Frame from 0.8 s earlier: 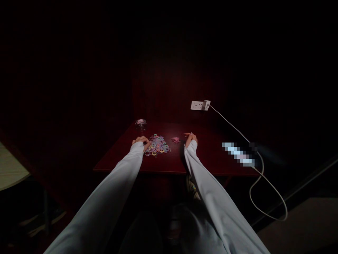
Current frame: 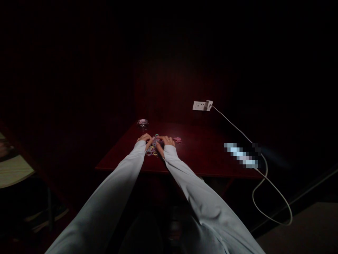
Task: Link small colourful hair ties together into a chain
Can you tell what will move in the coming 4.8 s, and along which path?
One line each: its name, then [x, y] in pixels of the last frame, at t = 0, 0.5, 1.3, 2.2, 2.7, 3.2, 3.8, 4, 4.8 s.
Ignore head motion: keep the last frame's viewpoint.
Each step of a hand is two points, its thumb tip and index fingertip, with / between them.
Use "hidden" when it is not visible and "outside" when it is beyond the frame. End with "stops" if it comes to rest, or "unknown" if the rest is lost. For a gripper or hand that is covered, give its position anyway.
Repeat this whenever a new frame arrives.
left hand: [152, 138]/[150, 143] [154, 139]/[152, 144] [155, 140]/[153, 144] [156, 142]/[154, 145] [159, 143]/[159, 146] [155, 139]/[156, 143] [158, 143]/[158, 145] stops
right hand: [156, 142]/[156, 139] [155, 145]/[154, 141] [160, 143]/[162, 143] [159, 147]/[160, 149] stops

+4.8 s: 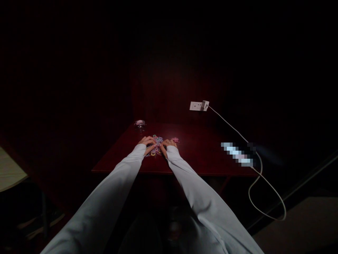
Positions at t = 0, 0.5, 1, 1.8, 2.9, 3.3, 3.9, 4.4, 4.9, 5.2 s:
left hand: [156, 144]/[155, 146] [156, 144]/[154, 147] [154, 142]/[153, 145] [149, 140]/[149, 143] [155, 144]/[155, 146] [155, 143]/[155, 145] stops
right hand: [159, 144]/[158, 147] [159, 144]/[159, 147] [162, 143]/[160, 147] [166, 141]/[164, 145] [160, 144]/[159, 148] [164, 139]/[160, 146] [158, 144]/[158, 144] stops

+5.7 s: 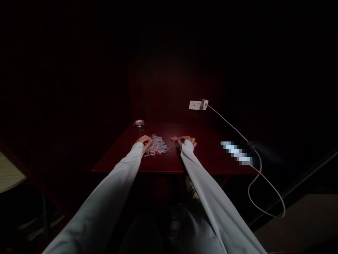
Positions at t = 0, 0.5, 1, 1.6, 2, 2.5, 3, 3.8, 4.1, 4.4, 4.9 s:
left hand: [151, 140]/[151, 144] [148, 137]/[148, 142] [135, 133]/[140, 141] [149, 137]/[149, 147] [153, 141]/[155, 147] [153, 145]/[153, 142] [153, 147]/[155, 143] [150, 142]/[150, 140] [151, 141]/[150, 140] [150, 141]/[149, 140] [148, 139]/[150, 138]
right hand: [177, 139]/[176, 140] [177, 140]/[178, 141] [173, 140]/[173, 141] [165, 148]/[159, 146] stops

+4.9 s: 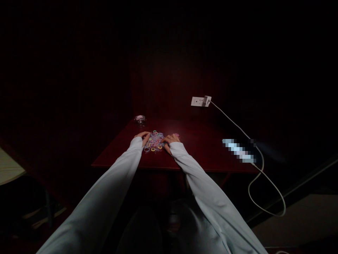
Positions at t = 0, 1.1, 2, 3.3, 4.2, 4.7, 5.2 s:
left hand: [149, 135]/[151, 134] [150, 138]/[150, 137] [150, 137]/[150, 136] [153, 137]/[155, 137] [155, 139]/[155, 140] stops
right hand: [165, 144]/[160, 142] [165, 143]/[160, 143] [165, 143]/[160, 142] [159, 138]/[160, 140] [157, 141]/[158, 142] stops

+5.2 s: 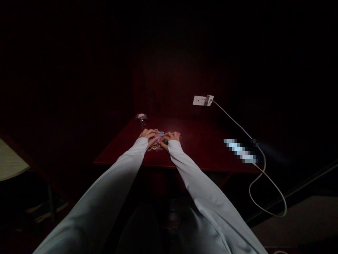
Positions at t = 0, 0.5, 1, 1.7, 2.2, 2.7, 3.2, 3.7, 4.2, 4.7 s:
left hand: [157, 139]/[157, 139] [156, 137]/[156, 139] [156, 138]/[156, 139] [156, 138]/[155, 139] [155, 138]/[154, 140] [154, 138]/[153, 140] [153, 137]/[152, 140] [152, 136]/[152, 139] stops
right hand: [157, 142]/[159, 142] [157, 141]/[159, 140] [159, 138]/[160, 141] [159, 138]/[160, 140] [159, 138]/[160, 140] [160, 137]/[161, 141] [161, 138]/[161, 140] [163, 138]/[163, 139] [166, 138]/[165, 138] [168, 136]/[167, 136]

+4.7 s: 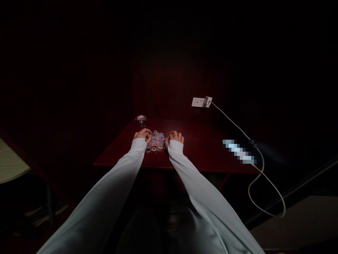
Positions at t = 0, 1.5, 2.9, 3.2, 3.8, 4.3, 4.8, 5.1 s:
pink hair tie chain: [158, 137] [168, 137] [176, 136] [176, 136] hidden hidden hidden hidden
left hand: [150, 136]/[149, 139] [153, 136]/[153, 139] [144, 132]/[145, 136] [146, 133]/[146, 137] [152, 138]/[153, 139] [153, 143]/[153, 136] [152, 140]/[152, 138] [151, 139]/[151, 137]
right hand: [168, 138]/[166, 138] [170, 135]/[169, 138] [181, 133]/[180, 139] [175, 133]/[172, 141] [170, 136]/[167, 145] stops

